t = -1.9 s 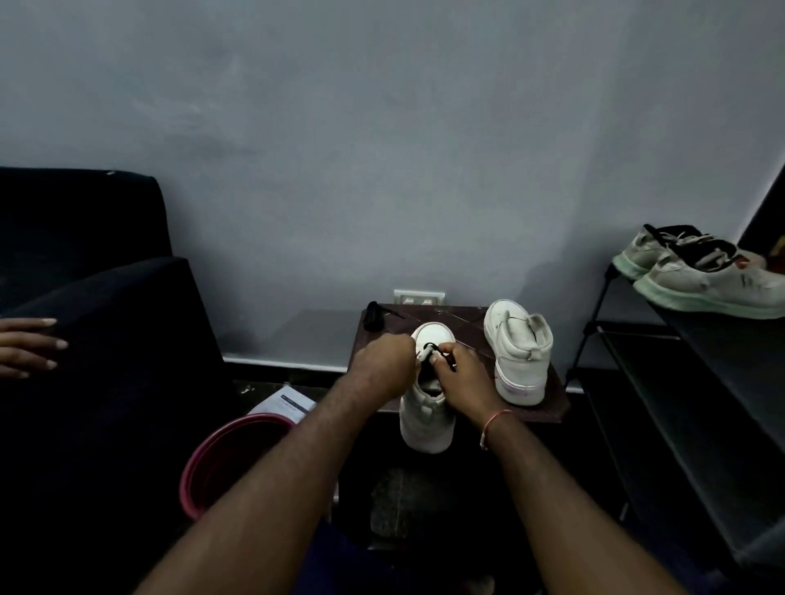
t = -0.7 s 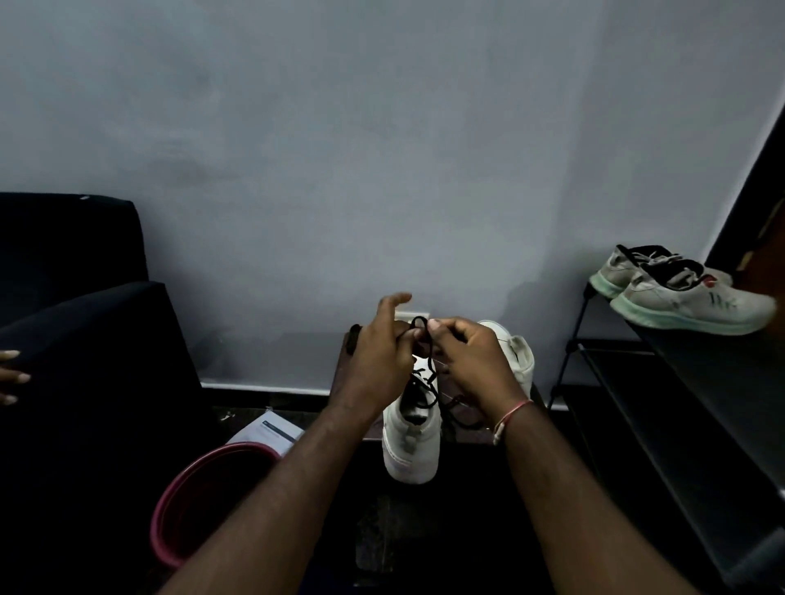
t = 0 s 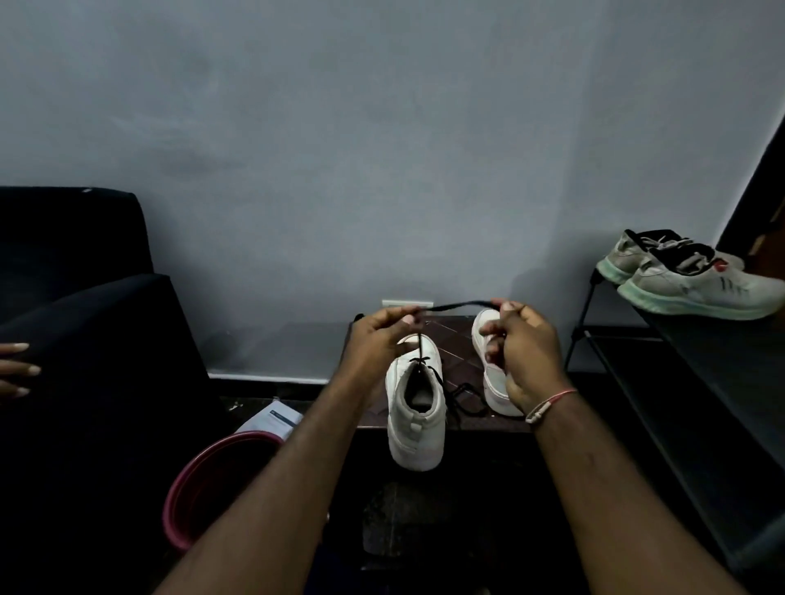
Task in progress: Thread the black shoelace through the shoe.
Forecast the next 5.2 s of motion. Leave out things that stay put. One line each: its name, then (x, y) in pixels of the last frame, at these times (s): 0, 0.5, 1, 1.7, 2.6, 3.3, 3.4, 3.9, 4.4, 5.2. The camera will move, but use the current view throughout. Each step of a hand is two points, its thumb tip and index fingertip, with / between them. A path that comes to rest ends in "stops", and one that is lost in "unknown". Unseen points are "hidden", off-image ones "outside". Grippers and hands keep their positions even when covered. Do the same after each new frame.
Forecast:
black shoelace: (429, 331) (426, 369) (428, 367) (410, 369) hidden (408, 365) (408, 364) (411, 363) (416, 361) (418, 357)
left hand: (417, 321)/(421, 312) (419, 373)/(411, 349) (410, 358)/(404, 363) (405, 364)/(406, 371) (400, 372)/(408, 366) (400, 373)/(408, 366) (400, 373)/(408, 366) (402, 373)/(409, 365) (406, 371)/(413, 361) (393, 368)/(406, 367)
right hand: (502, 305)/(489, 306) (472, 326)/(464, 308) (442, 331)/(436, 341) (407, 351)/(410, 357) (410, 357)/(411, 357) (411, 369)/(405, 372) (411, 369)/(406, 373) (407, 370)/(403, 375) (411, 370)/(420, 353) (412, 367)/(422, 351)

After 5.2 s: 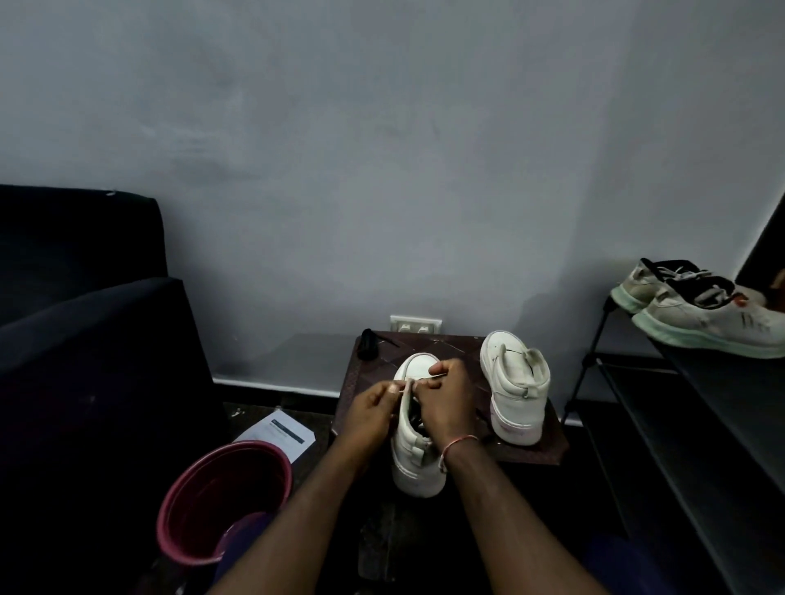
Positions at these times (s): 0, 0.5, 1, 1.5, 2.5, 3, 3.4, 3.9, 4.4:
black shoelace: (424, 378) (412, 378) (423, 385) (398, 365) (404, 374) (417, 385) (422, 385) stops
left hand: (398, 388)/(412, 388) (386, 369)/(404, 371) (404, 382)/(405, 387) (366, 327)/(374, 335) (370, 309)/(380, 315) (404, 392)/(405, 396) (405, 384)/(405, 396) (408, 376)/(403, 385) (413, 387)/(415, 397)
right hand: (418, 388)/(428, 373) (406, 401)/(413, 374) (429, 407)/(434, 377) (431, 406)/(433, 384) (433, 416)/(429, 386) (425, 413)/(417, 390) (432, 395)/(429, 406) (431, 387)/(437, 401) (429, 393)/(430, 396)

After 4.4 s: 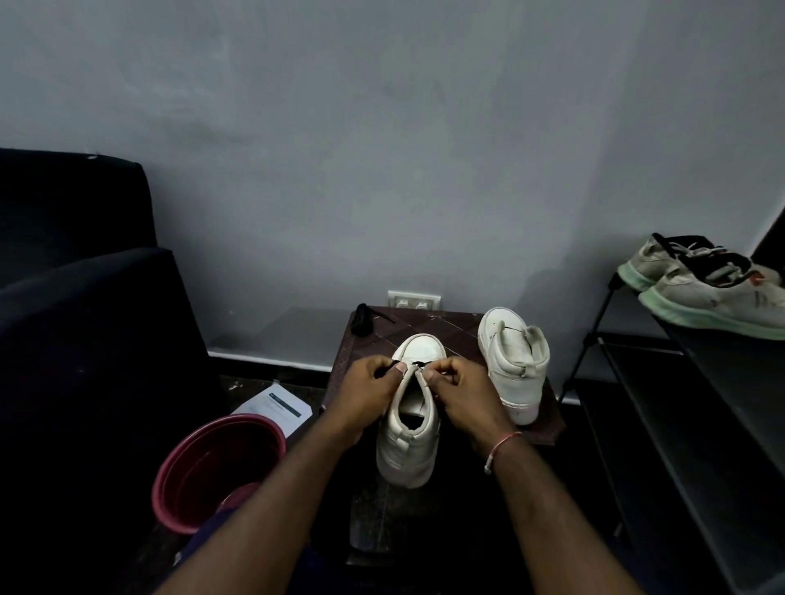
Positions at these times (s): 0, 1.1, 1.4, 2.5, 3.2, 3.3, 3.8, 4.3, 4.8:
black shoelace: (417, 366) (412, 351) (417, 351) (432, 347) (425, 382) (455, 368) (447, 406) (421, 363) (426, 361)
left hand: (406, 363)/(408, 374) (407, 346)/(409, 355) (410, 344)/(402, 350) (392, 336)/(405, 322) (419, 335)/(431, 361) (439, 371)/(446, 395) (432, 369)/(435, 380) (432, 368)/(439, 358) (436, 372)/(428, 383)
right hand: (422, 370)/(423, 374) (421, 350)/(422, 353) (421, 346)/(427, 355) (489, 375)/(479, 379) (476, 423)/(486, 470) (510, 357)/(505, 396) (443, 352)/(431, 379) (426, 327)/(434, 354) (431, 360)/(439, 375)

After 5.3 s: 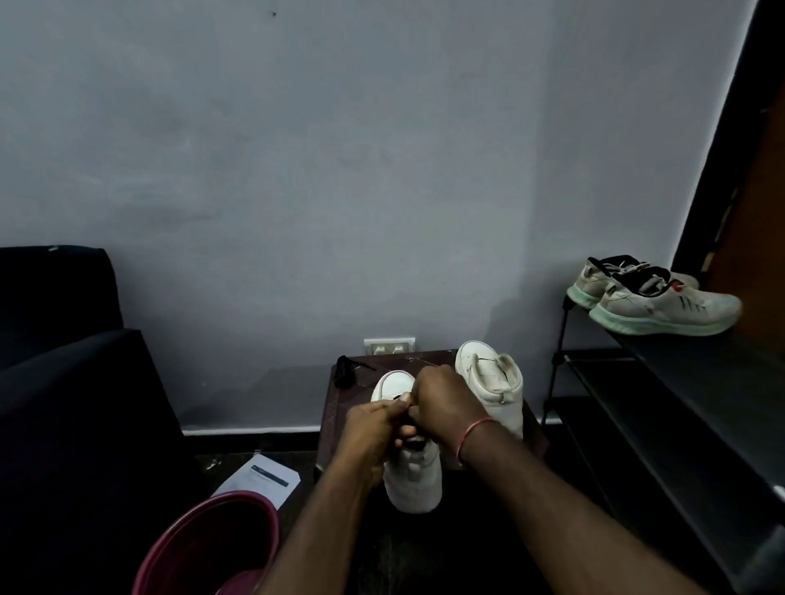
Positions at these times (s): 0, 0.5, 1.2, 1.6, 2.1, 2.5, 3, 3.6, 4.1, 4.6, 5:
white sneaker: (408, 445) (408, 447) (404, 447) (403, 447) (403, 445) (391, 424) (384, 407) (354, 378) (340, 359) (338, 367) (346, 373)
black shoelace: (406, 411) (405, 415) (402, 411) (398, 414) (396, 420) (380, 407) (381, 398) hidden hidden (335, 356) (341, 355)
black shoelace: (345, 372) (345, 372) (345, 372) (345, 372) (345, 372) (345, 372) (341, 364) (318, 398) (318, 398) (322, 405) (389, 433)
left hand: (412, 400)/(417, 411) (411, 409)/(409, 414) (397, 424)/(399, 416) (388, 431)/(388, 424) (381, 427)/(387, 426) (366, 421)/(371, 420) (363, 373)/(344, 349) (319, 398)/(320, 389) (325, 403)/(327, 390) (334, 404)/(339, 400) (398, 433)/(399, 427)
right hand: (414, 397)/(418, 398) (409, 414)/(402, 416) (402, 429)/(394, 420) (399, 428)/(398, 431) (375, 441)/(389, 391) (362, 412)/(376, 391) (364, 406)/(376, 390) (338, 372)/(339, 366) (318, 363)/(321, 356) (316, 371)/(339, 348) (457, 378)/(470, 375)

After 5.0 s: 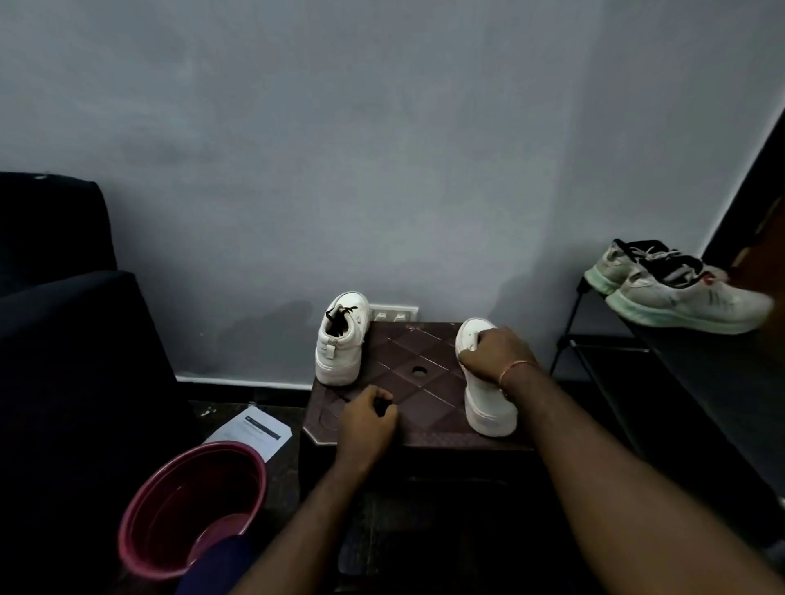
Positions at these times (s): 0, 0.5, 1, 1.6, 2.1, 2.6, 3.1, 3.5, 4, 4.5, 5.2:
white sneaker: (487, 378) (437, 422) (445, 430) (445, 430) (445, 430) (439, 419) (424, 429) (414, 459) (409, 456) stops
black shoelace: (381, 405) (390, 401) (413, 374) (522, 394) (517, 389) (522, 400) (512, 401) (516, 405) (516, 403) stops
left hand: (391, 405)/(393, 400) (390, 373)/(394, 370) (402, 291)/(395, 285) (498, 353)/(526, 337) (474, 345)/(479, 350) (436, 395)/(428, 390) (433, 385)/(413, 397) (450, 438)/(411, 444) (420, 407)/(426, 405) (425, 411)/(426, 407) (417, 413)/(425, 412)
right hand: (460, 355)/(473, 353) (406, 375)/(425, 379) (408, 383)/(407, 404) (501, 331)/(517, 366) (546, 294)/(546, 300) (470, 391)/(451, 390) (447, 409)/(436, 402) (443, 436)/(440, 430) (441, 432)/(441, 424) (448, 417)/(440, 415) (439, 421)/(434, 418)

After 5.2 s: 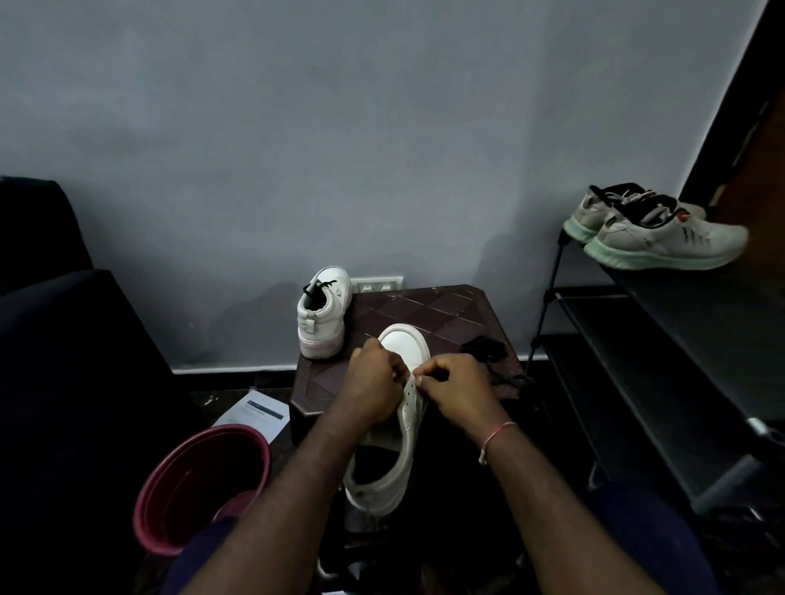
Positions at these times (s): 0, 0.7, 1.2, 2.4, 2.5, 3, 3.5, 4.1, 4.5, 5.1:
white sneaker: (388, 420) (385, 418) (384, 419) (386, 422) (384, 423) (386, 423) (388, 423) (389, 413) (399, 397) (400, 398)
black shoelace: (483, 352) (423, 359) (461, 356) (359, 330) (370, 363) (401, 364) (386, 360) (383, 333) (373, 327) (380, 319)
left hand: (398, 375)/(407, 373) (351, 325)/(353, 320) (372, 363)/(375, 361) (277, 175)/(295, 186) (356, 288)/(366, 295) (383, 361)/(388, 367) (367, 349)/(366, 360) (351, 308)/(358, 309) (363, 281)/(361, 292) (392, 269)/(397, 272)
right hand: (418, 380)/(414, 378) (392, 373)/(403, 368) (390, 372)/(403, 364) (394, 369)/(403, 365) (391, 369)/(401, 366) (390, 371)/(400, 366) (391, 367)/(404, 365) (404, 356)/(414, 358) (414, 339)/(422, 344) (390, 286)/(385, 277)

